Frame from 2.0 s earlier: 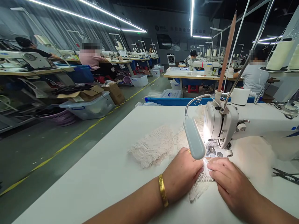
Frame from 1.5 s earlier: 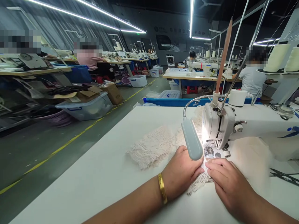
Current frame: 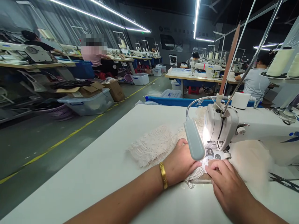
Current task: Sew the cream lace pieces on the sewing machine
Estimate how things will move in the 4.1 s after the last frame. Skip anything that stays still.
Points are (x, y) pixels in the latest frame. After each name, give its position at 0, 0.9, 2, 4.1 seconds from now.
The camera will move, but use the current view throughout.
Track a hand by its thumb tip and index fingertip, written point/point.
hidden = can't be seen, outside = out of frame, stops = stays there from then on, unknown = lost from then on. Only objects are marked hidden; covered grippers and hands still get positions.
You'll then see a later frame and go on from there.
cream lace piece: (197, 170) (200, 162) (198, 156) (183, 153)
right hand: (219, 179)/(205, 175) (219, 179)/(207, 181) (214, 171)/(206, 170) (213, 190)/(203, 175)

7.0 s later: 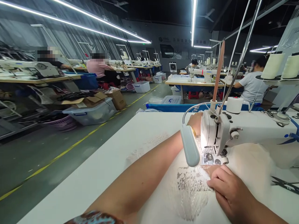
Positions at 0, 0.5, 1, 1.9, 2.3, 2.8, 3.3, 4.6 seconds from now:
cream lace piece: (193, 189) (192, 184) (194, 189) (197, 183) (197, 183) (197, 183) (197, 184) (196, 188)
right hand: (220, 187)/(211, 191) (219, 184)/(211, 189) (220, 186)/(212, 194) (220, 189)/(208, 191) (222, 189)/(206, 187) (221, 190)/(205, 186) (221, 190)/(205, 185) (219, 191)/(204, 188)

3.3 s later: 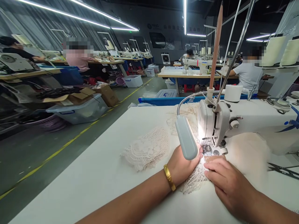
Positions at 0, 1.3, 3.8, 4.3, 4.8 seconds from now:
cream lace piece: (195, 175) (194, 180) (201, 176) (201, 173) (200, 170)
left hand: (200, 152)/(199, 157) (198, 154)/(198, 157) (199, 169)/(201, 170) (200, 168)/(203, 166) (199, 163)/(203, 158)
right hand: (219, 179)/(204, 176) (218, 180)/(202, 179) (219, 180)/(208, 182) (218, 178)/(208, 181) (218, 173)/(207, 176)

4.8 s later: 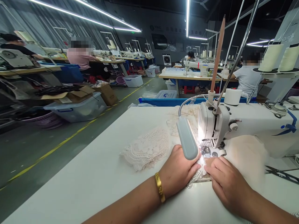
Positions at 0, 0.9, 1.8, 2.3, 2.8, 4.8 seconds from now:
cream lace piece: (199, 172) (198, 170) (200, 168) (199, 163) (200, 161) (191, 168)
left hand: (198, 164)/(202, 159) (197, 164)/(200, 162) (197, 162)/(202, 156) (198, 164)/(202, 171) (200, 164)/(199, 170) (172, 166)/(176, 172)
right hand: (217, 175)/(206, 177) (217, 175)/(203, 175) (217, 175)/(207, 179) (214, 171)/(206, 174) (215, 172)/(207, 176) (218, 167)/(211, 171)

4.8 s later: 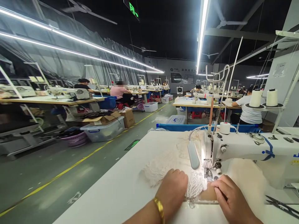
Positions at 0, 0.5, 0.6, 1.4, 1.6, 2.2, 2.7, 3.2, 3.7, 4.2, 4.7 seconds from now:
cream lace piece: (195, 184) (193, 185) (193, 185) (198, 182) (194, 178) (194, 178) (194, 178) (187, 178) (186, 174) stops
black scissors: (281, 207) (281, 207) (281, 207) (281, 207) (281, 207) (298, 201) (220, 203) (293, 207) (286, 203) stops
left hand: (180, 186)/(183, 191) (233, 221)/(227, 218) outside (200, 179)/(205, 183) (214, 201)/(218, 209) (208, 191)/(205, 201) (208, 192)/(206, 202) (200, 169)/(197, 176) (200, 173)/(199, 179) (206, 174)/(205, 179) (202, 174)/(203, 181)
right hand: (218, 189)/(212, 192) (219, 189)/(212, 192) (217, 200)/(214, 211) (215, 193)/(219, 201) (224, 223)/outside outside/(291, 203) (218, 201)/(222, 212) (282, 206)/(287, 196) (208, 171)/(212, 172) (204, 171)/(209, 177) (207, 173)/(210, 177)

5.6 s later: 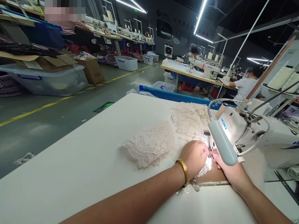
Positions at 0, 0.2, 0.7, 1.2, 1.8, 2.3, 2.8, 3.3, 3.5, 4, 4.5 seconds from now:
cream lace piece: (205, 163) (205, 163) (207, 162) (220, 163) (225, 170) (229, 176) (228, 173) (229, 170) (230, 169) (230, 170) (233, 168)
left hand: (209, 152)/(209, 160) (209, 153)/(209, 160) (206, 152)/(206, 160) (206, 154)/(209, 156) (203, 170)/(206, 169) (207, 161)/(206, 167) (206, 158)/(205, 164) (207, 159)/(206, 162) (209, 158)/(208, 160) (208, 158)/(207, 163) (209, 167)/(207, 176)
right hand: (213, 153)/(212, 156) (213, 153)/(212, 157) (211, 154)/(213, 157) (210, 153)/(210, 158) (222, 167)/(218, 168) (218, 176)/(208, 177) (219, 171)/(209, 173) (219, 169)/(209, 168) stops

